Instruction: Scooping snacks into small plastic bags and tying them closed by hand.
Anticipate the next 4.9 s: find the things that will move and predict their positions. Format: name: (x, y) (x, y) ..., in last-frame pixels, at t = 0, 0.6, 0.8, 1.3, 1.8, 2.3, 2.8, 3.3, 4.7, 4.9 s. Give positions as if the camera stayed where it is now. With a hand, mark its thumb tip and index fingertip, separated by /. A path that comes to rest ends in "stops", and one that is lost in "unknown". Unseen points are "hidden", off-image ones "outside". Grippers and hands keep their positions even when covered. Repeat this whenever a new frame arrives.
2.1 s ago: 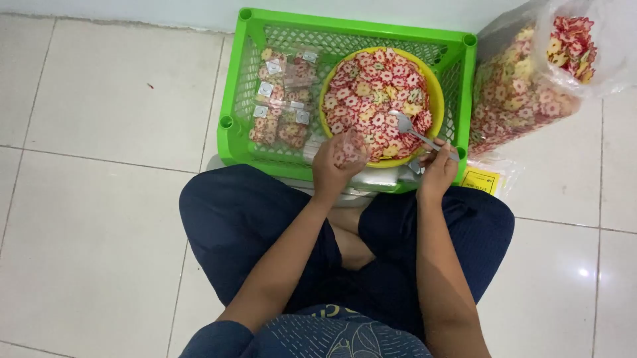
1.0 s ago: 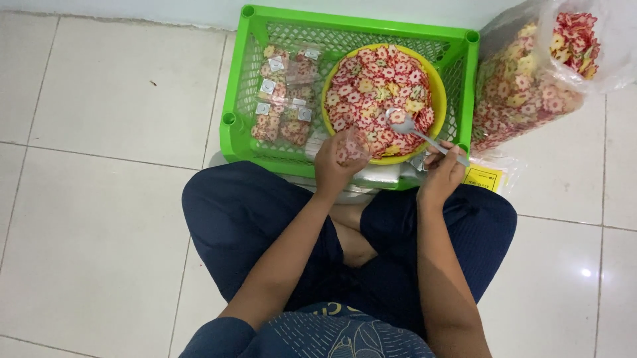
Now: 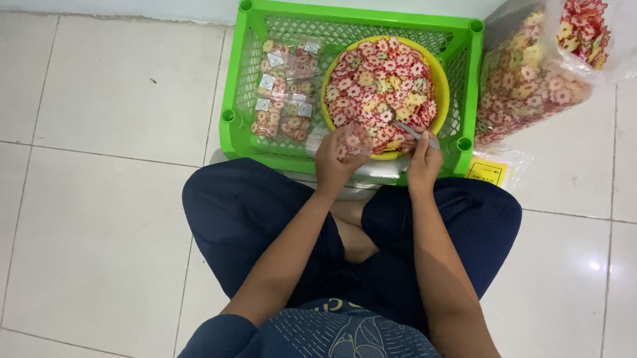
metal spoon: (409, 130) (423, 130) (424, 133) (390, 155) (417, 127) (418, 127) (417, 128) (418, 130) (395, 174) (416, 142)
small clear plastic snack bag: (351, 143) (351, 144) (351, 144) (350, 147) (351, 144) (352, 145) (353, 146) (354, 147) (343, 166) (341, 167)
left hand: (372, 156)/(345, 128) (370, 155)/(345, 127) (370, 157)/(345, 128) (370, 157)/(347, 128) (369, 156)/(346, 128) (369, 157)/(346, 129) (370, 158)/(349, 129) (371, 158)/(350, 129) (364, 176)/(336, 144) (362, 180)/(334, 149)
right hand: (428, 134)/(413, 129) (450, 142)/(436, 135) (454, 146)/(438, 141) (424, 162)/(402, 158) (439, 140)/(428, 135) (446, 134)/(430, 131) (444, 136)/(428, 130) (443, 136)/(426, 131) (432, 187)/(413, 180) (444, 155)/(429, 150)

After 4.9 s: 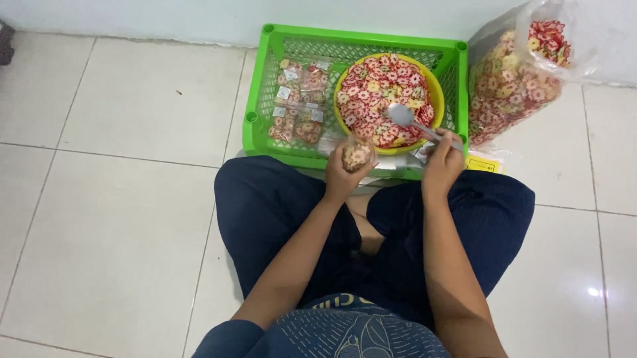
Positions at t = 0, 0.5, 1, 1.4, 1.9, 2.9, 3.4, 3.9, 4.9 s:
metal spoon: (423, 127) (403, 123) (409, 124) stops
small clear plastic snack bag: (357, 154) (367, 133) (362, 135) (378, 149) (381, 156) (371, 158) (371, 166) (371, 161) (374, 160)
left hand: (376, 164)/(350, 139) (359, 130)/(357, 118) (357, 134)/(354, 122) (385, 159)/(377, 140) (385, 160)/(383, 143) (379, 152)/(375, 145) (375, 148)/(380, 145) (382, 164)/(383, 148) (390, 173)/(395, 149)
right hand: (448, 135)/(434, 134) (413, 140)/(424, 129) (414, 142)/(431, 126) (385, 148)/(387, 135) (378, 157)/(377, 153) (386, 153)/(385, 149) (390, 151)/(400, 139) (393, 152)/(402, 141) (391, 150)/(393, 136)

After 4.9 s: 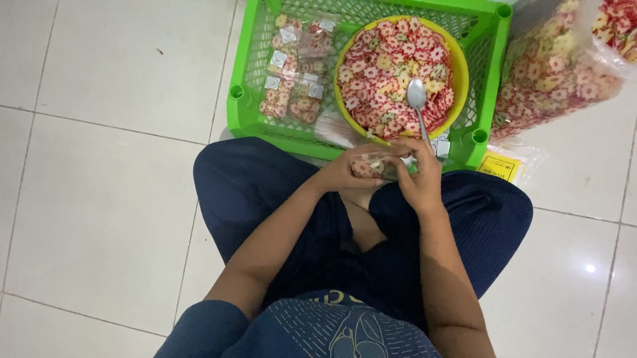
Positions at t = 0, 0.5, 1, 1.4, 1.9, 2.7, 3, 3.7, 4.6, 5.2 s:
small clear plastic snack bag: (371, 166) (369, 175) (379, 169) (376, 158) (369, 144) (371, 151) (371, 153) (373, 149) (369, 157) (317, 120)
left hand: (387, 185)/(397, 156) (372, 197)/(391, 168) (373, 191)/(389, 160) (385, 189)/(389, 143) (386, 164)/(370, 120) (387, 168)/(374, 129) (390, 169)/(376, 129) (388, 174)/(374, 119) (368, 188)/(368, 142) (319, 149)/(306, 117)
right hand: (393, 155)/(396, 140) (387, 162)/(405, 155) (393, 156)/(422, 155) (394, 145)/(421, 128) (387, 150)/(390, 169) (386, 152)/(391, 169) (386, 150)/(393, 167) (391, 149)/(400, 165) (391, 157)/(398, 158) (333, 128)/(332, 113)

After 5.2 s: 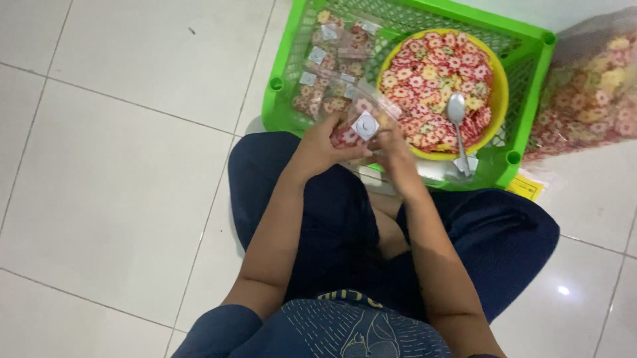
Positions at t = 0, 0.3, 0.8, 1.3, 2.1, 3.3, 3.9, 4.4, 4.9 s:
metal spoon: (459, 130) (459, 130) (459, 130) (459, 130) (459, 130) (459, 130) (459, 130) (461, 127) (484, 137)
small clear plastic snack bag: (362, 122) (327, 104) (317, 105) stops
small clear plastic snack bag: hidden hidden hidden hidden (412, 168) (408, 175) (415, 168) (399, 159) (402, 153)
left hand: (372, 153)/(355, 119) (314, 104)/(287, 82) (357, 133)/(347, 114) (395, 168)/(393, 151) (402, 182)/(402, 167) (413, 170)/(407, 170) (401, 167)/(423, 150) (413, 162)/(404, 144) (415, 164)/(403, 137)
right hand: (383, 134)/(379, 117) (323, 109)/(324, 109) (359, 159)/(358, 144) (427, 180)/(425, 160) (428, 178)/(429, 163) (403, 179)/(410, 163) (426, 166)/(432, 155) (472, 157)/(478, 158) (511, 149)/(528, 144)

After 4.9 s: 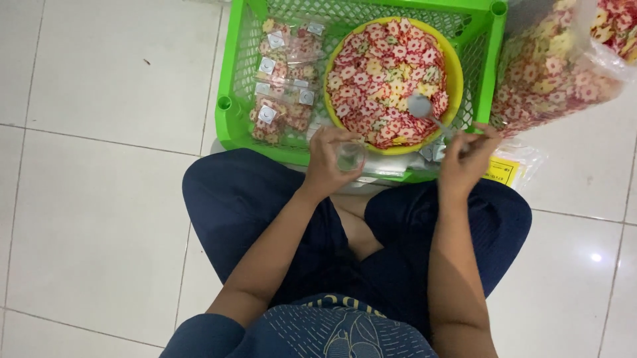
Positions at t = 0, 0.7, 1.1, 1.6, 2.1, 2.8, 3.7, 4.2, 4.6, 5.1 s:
metal spoon: (443, 123) (431, 116) (434, 122) (410, 145) (445, 115) (440, 127) (444, 115) (429, 122) (438, 127) (397, 148)
small clear plastic snack bag: (349, 156) (356, 155) (356, 154) (359, 149) stops
left hand: (365, 165)/(346, 140) (366, 164)/(356, 134) (363, 162)/(353, 133) (373, 158)/(354, 123) (375, 163)/(358, 131) (373, 159)/(354, 127) (376, 159)/(357, 128) (374, 160)/(357, 127) (372, 159)/(355, 128) (371, 155)/(350, 124)
right hand: (464, 135)/(478, 127) (449, 121)/(433, 119) (461, 130)/(444, 123) (450, 155)/(432, 151) (463, 124)/(452, 116) (470, 141)/(453, 134) (456, 133)/(450, 119) (450, 133)/(437, 123) (466, 142)/(451, 134) (425, 163)/(408, 155)

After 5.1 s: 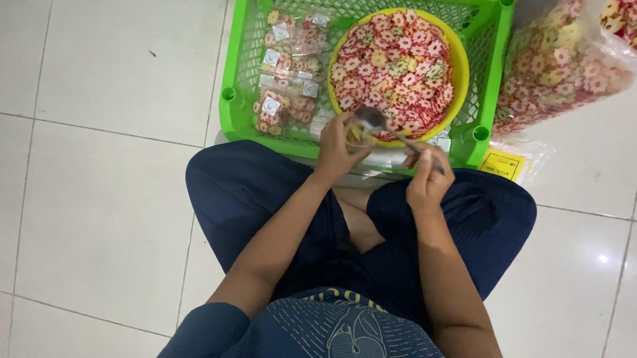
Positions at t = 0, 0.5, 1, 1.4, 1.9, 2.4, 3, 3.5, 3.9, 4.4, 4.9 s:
metal spoon: (400, 137) (431, 108) (439, 113) (410, 134) (452, 106) (435, 115) (401, 138) (442, 106) (430, 115) (414, 135) (435, 107)
right hand: (429, 151)/(412, 143) (448, 119)/(436, 110) (463, 126)/(451, 115) (446, 141)/(430, 136) (471, 123)/(461, 112) (454, 123)/(442, 115) (437, 147)/(420, 144) (459, 119)/(450, 109) (451, 125)/(439, 117) (448, 146)/(431, 141) (450, 118)/(442, 110)

